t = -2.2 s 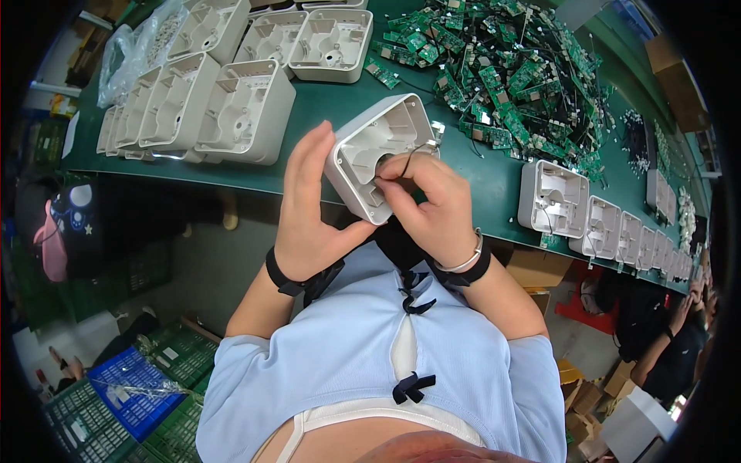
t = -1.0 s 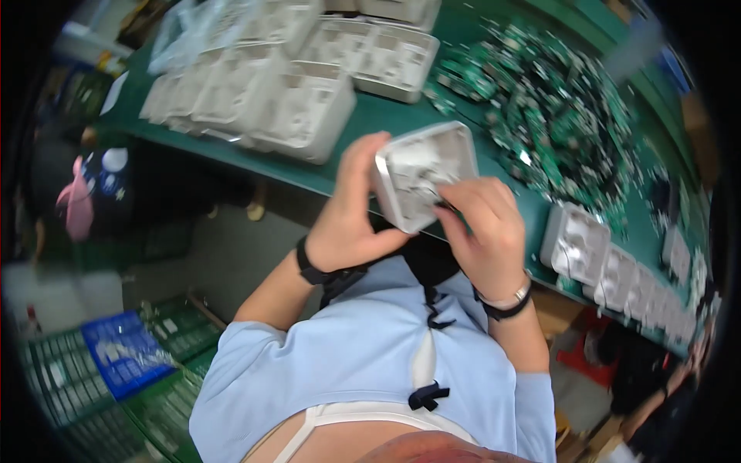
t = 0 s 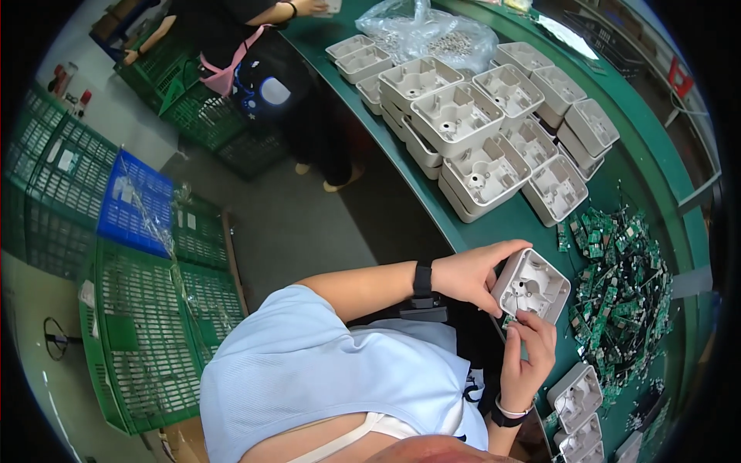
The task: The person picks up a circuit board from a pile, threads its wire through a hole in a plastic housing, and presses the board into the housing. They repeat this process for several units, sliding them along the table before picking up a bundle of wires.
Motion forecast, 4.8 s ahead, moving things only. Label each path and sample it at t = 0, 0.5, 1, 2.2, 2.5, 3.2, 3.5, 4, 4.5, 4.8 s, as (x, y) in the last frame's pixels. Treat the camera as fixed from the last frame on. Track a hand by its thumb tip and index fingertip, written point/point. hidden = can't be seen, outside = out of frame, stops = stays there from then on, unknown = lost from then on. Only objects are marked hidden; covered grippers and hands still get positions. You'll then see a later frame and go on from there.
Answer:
white plastic housing: (531, 289) (527, 301) (547, 353) (559, 356) stops
white plastic housing: (486, 171) (486, 171) (486, 171) (514, 265) (511, 268) (510, 270) (511, 264) (504, 260) stops
green circuit board with wire: (509, 322) (497, 333) (513, 375) (531, 379) stops
green circuit board with wire: hidden hidden hidden hidden hidden hidden (615, 280) (555, 274) (543, 270) (538, 268)
left hand: (494, 315)/(529, 243) (483, 315)/(525, 247) (498, 329)/(535, 294) (474, 296)/(484, 288) (471, 301)/(481, 293) (475, 308)/(496, 226) (476, 299)/(497, 222) (475, 301)/(490, 224) stops
right hand: (511, 329)/(518, 324) (507, 330)/(518, 322) (514, 371)/(522, 371) (611, 249)/(604, 248) (625, 237)/(616, 232) (675, 256)/(672, 256) (585, 288)/(582, 285) (518, 283)/(519, 283) (501, 282)/(505, 279) (497, 283)/(501, 278)

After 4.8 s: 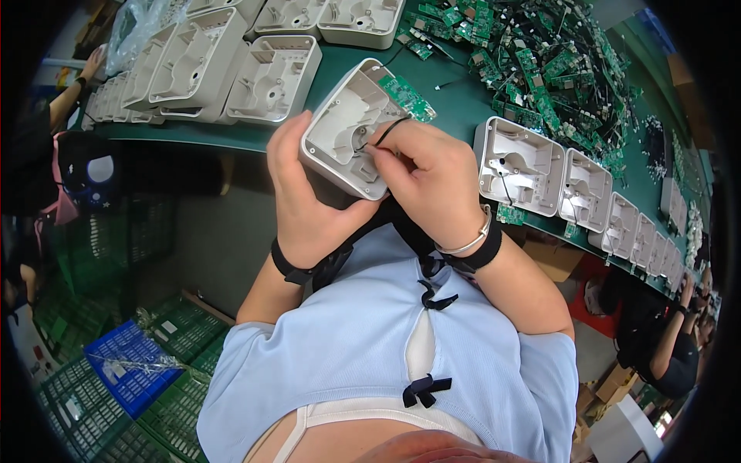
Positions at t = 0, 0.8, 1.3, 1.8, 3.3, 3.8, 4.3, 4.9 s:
white plastic housing: (357, 130) (355, 132) (342, 134) (347, 137) (411, 133) (415, 126) (419, 124) (406, 129)
green circuit board with wire: (408, 98) (393, 105) (383, 116) hidden hidden hidden hidden (381, 177)
left hand: (373, 188)/(307, 113) (365, 199)/(305, 110) (352, 202)/(295, 111) (354, 203)/(295, 117) (347, 183)/(353, 97) (341, 167)/(359, 80) (347, 166)/(360, 80) (347, 164)/(353, 83)
right hand: (377, 153)/(377, 144) (421, 136)/(409, 112) (407, 152)/(392, 131) (386, 210)/(371, 194) (391, 195)/(395, 189) (375, 179)/(380, 173) (390, 181)/(395, 169) (635, 240)/(650, 241)

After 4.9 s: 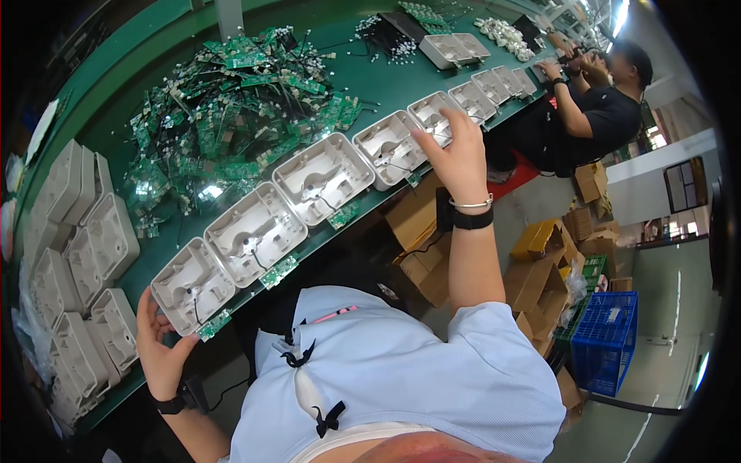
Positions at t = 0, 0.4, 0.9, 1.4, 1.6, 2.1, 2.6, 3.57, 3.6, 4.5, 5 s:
white plastic housing: (256, 234) (256, 234) (325, 185) (343, 171) (348, 170) (364, 163) (373, 161) stops
white plastic housing: (193, 286) (204, 275) (253, 238) (273, 223) (279, 220) (294, 210) (305, 205) stops
green circuit board with wire: (279, 271) (279, 271) (348, 219) (366, 204) (371, 200) (384, 194) (393, 190) stops
green circuit board with wire: (214, 325) (224, 316) (272, 280) (292, 265) (298, 261) (315, 253) (324, 247) stops
white plastic housing: (324, 177) (324, 177) (387, 137) (400, 126) (403, 124) (410, 120) stops
white plastic housing: (391, 147) (391, 147) (436, 116) (445, 108) (447, 108) (454, 106) (457, 105) hidden hidden hidden hidden
white plastic housing: (437, 117) (445, 110) (468, 101) (473, 96) (475, 95) (480, 92) stops
white plastic housing: (472, 102) (472, 102) (495, 91) (497, 88) (498, 87) (501, 85) stops
left hand: (193, 338)/(150, 287) (205, 329)/(158, 276) (240, 299)/(197, 240) (260, 283)/(217, 230) (266, 279)/(224, 226) (284, 274)/(240, 215) (276, 275)/(249, 220) (189, 295)/(166, 279) (189, 295)/(166, 278) (194, 290)/(178, 274) (200, 289)/(185, 272)
right hand: (423, 129)/(438, 112) (432, 128)/(439, 128) (460, 114)/(465, 112) (468, 108)/(471, 107) (470, 107)/(474, 106) (476, 97)/(479, 95) (438, 40)/(441, 38) (362, 50)/(389, 41) (362, 51)/(388, 41) (292, 48)/(304, 44) (285, 52)/(301, 46)

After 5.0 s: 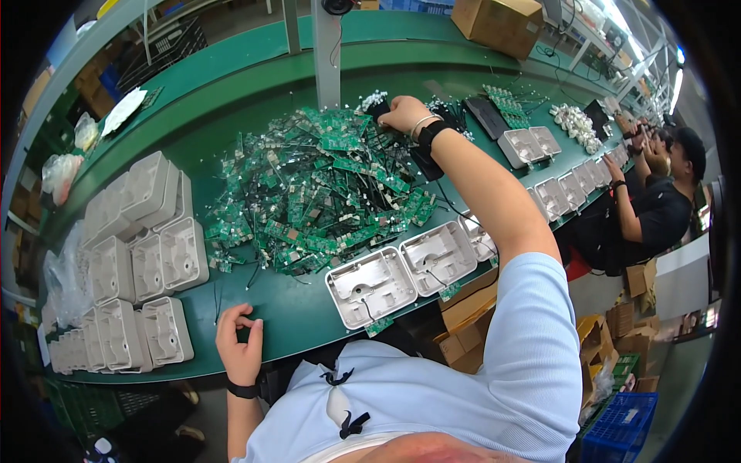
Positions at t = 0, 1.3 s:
bundle of black wires: (377, 109) (395, 116)
right hand: (377, 127)/(392, 122) (393, 130)/(413, 122)

